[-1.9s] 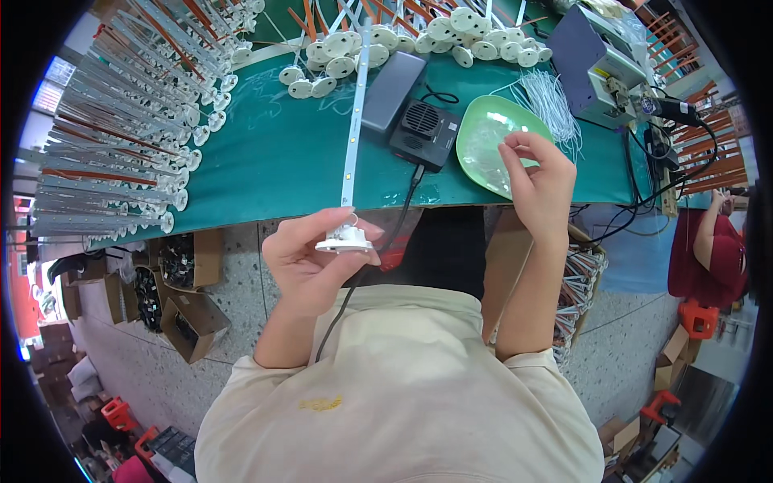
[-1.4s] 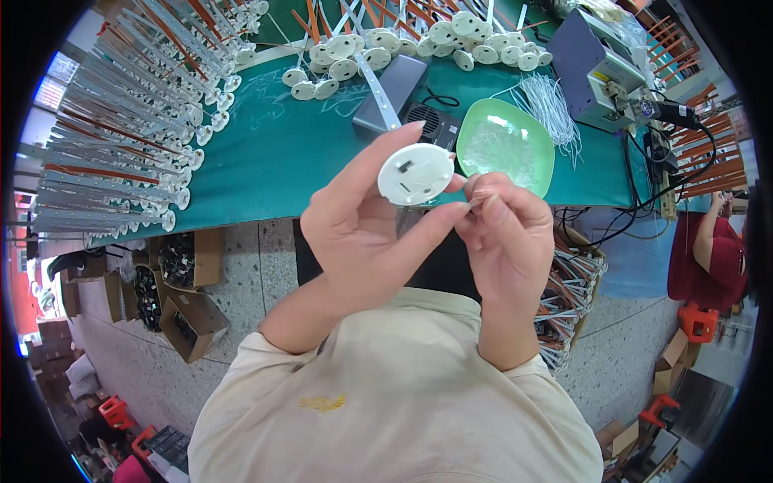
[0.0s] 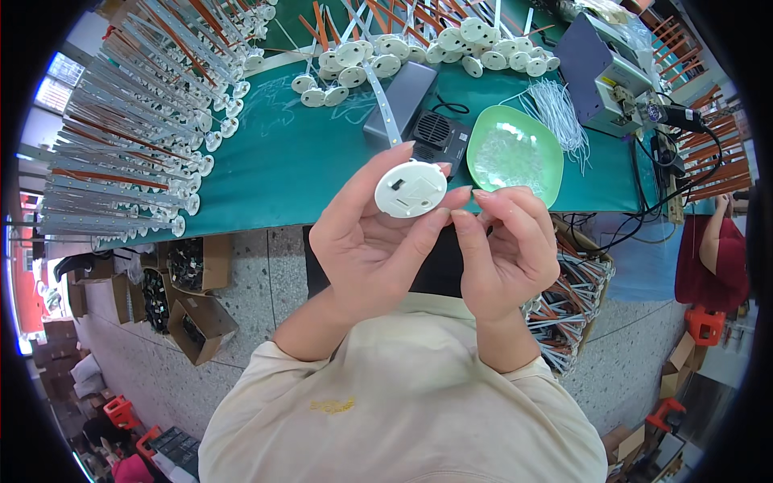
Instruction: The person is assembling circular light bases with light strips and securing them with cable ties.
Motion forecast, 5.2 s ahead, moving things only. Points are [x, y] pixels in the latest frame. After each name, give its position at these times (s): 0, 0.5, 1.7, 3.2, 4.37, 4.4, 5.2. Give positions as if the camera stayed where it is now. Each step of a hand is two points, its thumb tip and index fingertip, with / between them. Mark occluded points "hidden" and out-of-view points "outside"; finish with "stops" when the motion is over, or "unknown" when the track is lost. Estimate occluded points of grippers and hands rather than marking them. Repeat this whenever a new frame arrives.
LED strip with round white base: [407, 179] [418, 183] [471, 231] hidden hidden hidden hidden
LED strip with round white base: hidden hidden hidden hidden [349, 249] [366, 255] [417, 243]
small clear plastic tab: [454, 211] [478, 220] [479, 264] hidden hidden hidden hidden
left hand: [435, 214]/[401, 134] [430, 230]/[425, 151] [443, 321]/[452, 208] [279, 141]/[275, 157] [315, 234]/[334, 229] [351, 236]/[372, 233] [414, 277]/[422, 234]
right hand: [449, 216]/[476, 196] [479, 225]/[491, 211] [470, 255]/[497, 252] [611, 478]/outside [373, 294]/[398, 254] [364, 300]/[388, 259] [426, 270]/[430, 263]

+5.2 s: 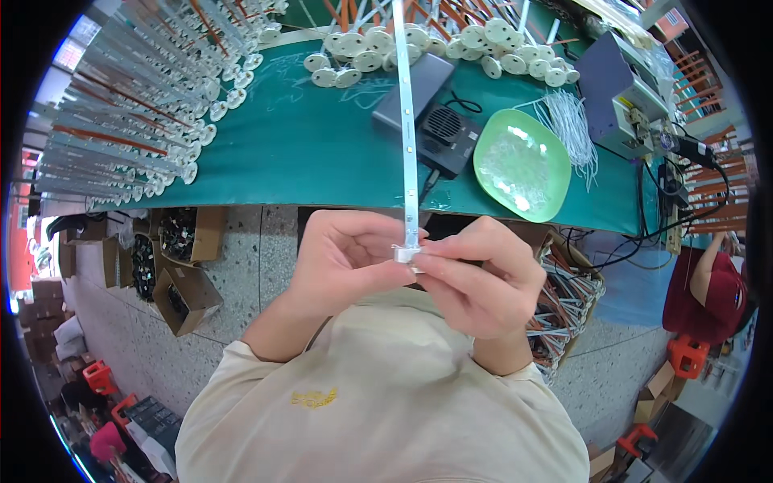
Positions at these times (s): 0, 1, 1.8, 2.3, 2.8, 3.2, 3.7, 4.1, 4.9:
LED strip with round white base: [412, 235] [398, 238] [397, 231] [417, 197] [415, 207] [417, 230] [416, 280] [416, 244] [427, 244]
small clear plastic tab: hidden hidden [533, 176] [523, 249] [467, 256] [456, 273] [459, 329] hidden hidden
left hand: [405, 271]/[418, 227] [387, 267]/[400, 230] [391, 261]/[402, 223] [419, 315]/[458, 149] [381, 333]/[450, 154] [371, 356]/[446, 180] [390, 415]/[466, 241] [399, 380]/[457, 203] [414, 364]/[475, 212]
right hand: [418, 265]/[423, 258] [510, 195]/[522, 191] [540, 173]/[540, 167] [521, 238]/[546, 231] [444, 244]/[485, 240] [444, 259]/[479, 258] [434, 259]/[462, 287] [432, 273]/[461, 267] [439, 282]/[470, 269]

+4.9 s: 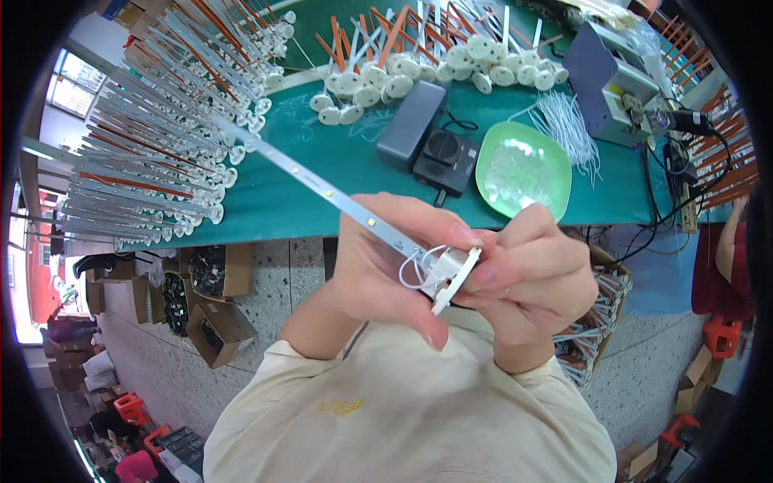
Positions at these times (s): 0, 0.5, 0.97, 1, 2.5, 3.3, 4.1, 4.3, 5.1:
LED strip with round white base: [425, 260] [369, 131] hidden hidden hidden hidden hidden hidden hidden
LED strip with round white base: hidden hidden hidden hidden [361, 226] [407, 219] [414, 245] [415, 253] [422, 249]
left hand: [424, 364]/[462, 229] [385, 141]/[362, 114] [402, 80]/[374, 64] [403, 82]/[370, 66] [347, 209]/[349, 207] [385, 237]/[410, 218] [388, 274]/[418, 244] [396, 278]/[420, 246] [407, 271]/[426, 245]
right hand: [446, 293]/[467, 278] [577, 180]/[572, 184] [608, 173]/[611, 178] [609, 173]/[612, 178] [377, 257]/[391, 228] [425, 240]/[434, 226] [425, 276]/[437, 256] [532, 191]/[532, 178] [543, 186]/[546, 180]

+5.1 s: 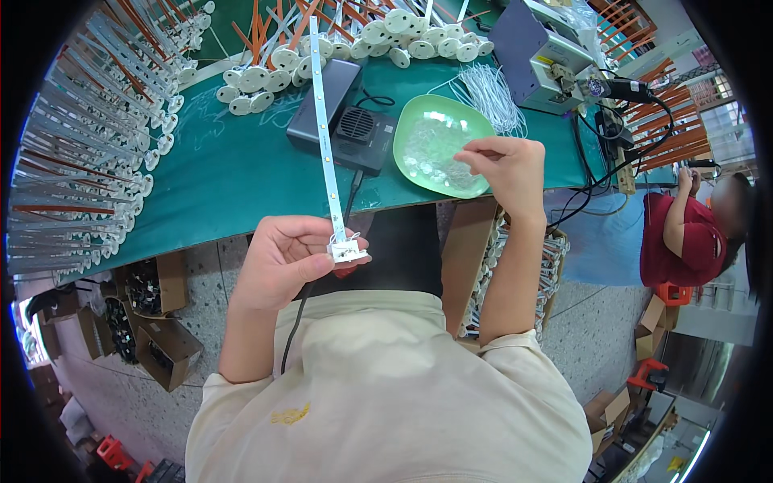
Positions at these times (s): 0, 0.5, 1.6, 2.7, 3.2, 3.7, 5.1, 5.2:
LED strip with round white base: [341, 234] [370, 149] [346, 163] [335, 175] [327, 178] [312, 186] [330, 193] [333, 195]
small clear plastic tab: [457, 158] [465, 176] [373, 198] [381, 214] [367, 234] hidden hidden hidden
left hand: [327, 260]/[345, 230] [361, 170]/[378, 144] [363, 204]/[345, 138] [346, 225]/[330, 140] [296, 237]/[326, 149] [284, 241]/[310, 150] [342, 228]/[328, 164] [344, 231]/[329, 166]
right hand: [466, 156]/[469, 150] [471, 169]/[477, 163] [389, 194]/[400, 181] [370, 226]/[392, 204] [355, 242]/[376, 231] [356, 226]/[374, 215] [462, 126]/[455, 117] [464, 126]/[458, 113]

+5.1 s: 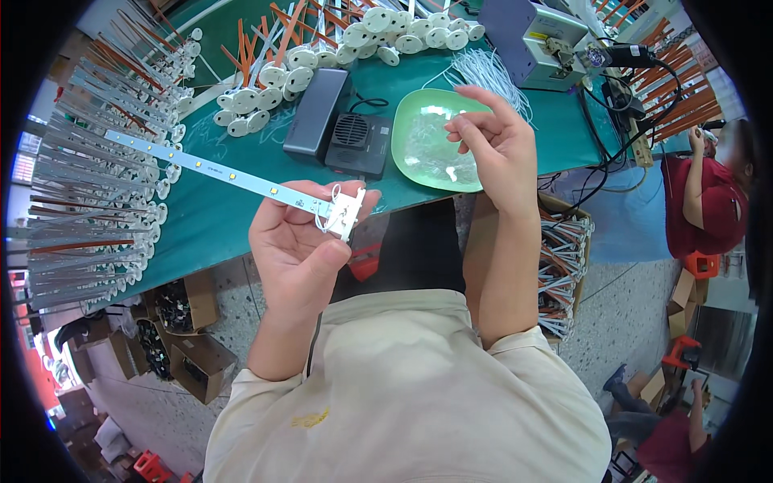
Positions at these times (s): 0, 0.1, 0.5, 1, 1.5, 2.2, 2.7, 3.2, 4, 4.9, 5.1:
LED strip with round white base: [322, 209] [325, 211] [328, 184] [313, 174] [283, 186] [272, 224] [281, 229] [280, 212] [291, 178] [239, 93] [234, 84]
small clear plastic tab: [449, 126] [452, 125] [432, 132] [356, 189] [325, 208] [334, 249] [337, 248] [335, 234] hidden hidden hidden
left hand: [335, 244]/[319, 180] [337, 246]/[321, 181] [340, 209]/[329, 162] [326, 203]/[310, 152] [303, 235]/[280, 159] [303, 304]/[270, 186] [322, 320]/[278, 204] [306, 286]/[283, 186] [299, 211]/[304, 153] [257, 62]/[238, 80] [219, 95]/[209, 97]
right hand: [459, 118]/[451, 110] [461, 119]/[453, 105] [452, 134]/[448, 124] [377, 188]/[373, 177] [344, 221]/[338, 204] [327, 249]/[343, 232] [329, 240]/[348, 231] [331, 239]/[344, 220] [502, 153]/[468, 142] [539, 102]/[531, 115] [552, 111]/[541, 121]

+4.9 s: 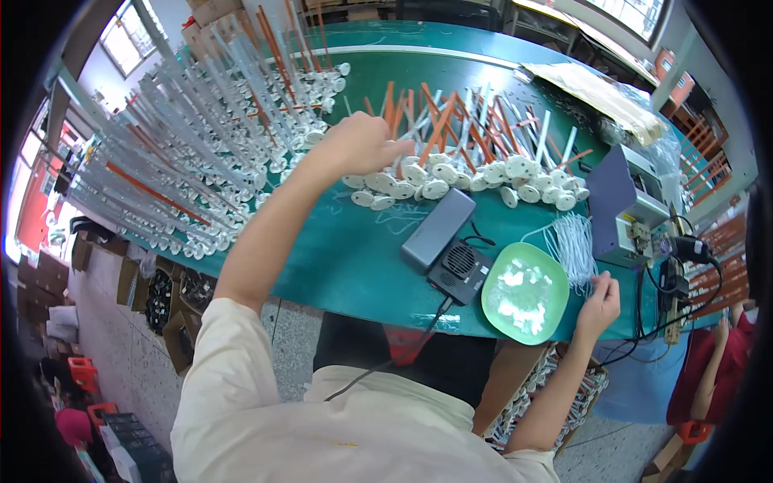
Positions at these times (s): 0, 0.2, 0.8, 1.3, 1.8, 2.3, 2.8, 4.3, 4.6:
LED strip with round white base: [385, 174] [379, 156] [379, 156] [379, 156] [379, 156] [379, 156] [379, 156] hidden hidden
LED strip with round white base: hidden hidden hidden hidden hidden hidden hidden [403, 385] [477, 364]
left hand: [404, 146]/[378, 148] [361, 158]/[349, 152] [250, 235]/[247, 234] [187, 243]/[182, 238] [200, 231]/[195, 234] [204, 237]/[192, 231] [205, 231]/[194, 224] [396, 370]/[407, 334] [454, 316]/[470, 267]
right hand: [607, 274]/[596, 283] [614, 284]/[602, 290] [611, 275]/[603, 287] [610, 276]/[604, 287] [609, 275]/[603, 286] [607, 274]/[602, 286] [606, 273]/[601, 283] [388, 426]/[433, 394] [427, 387]/[465, 374]

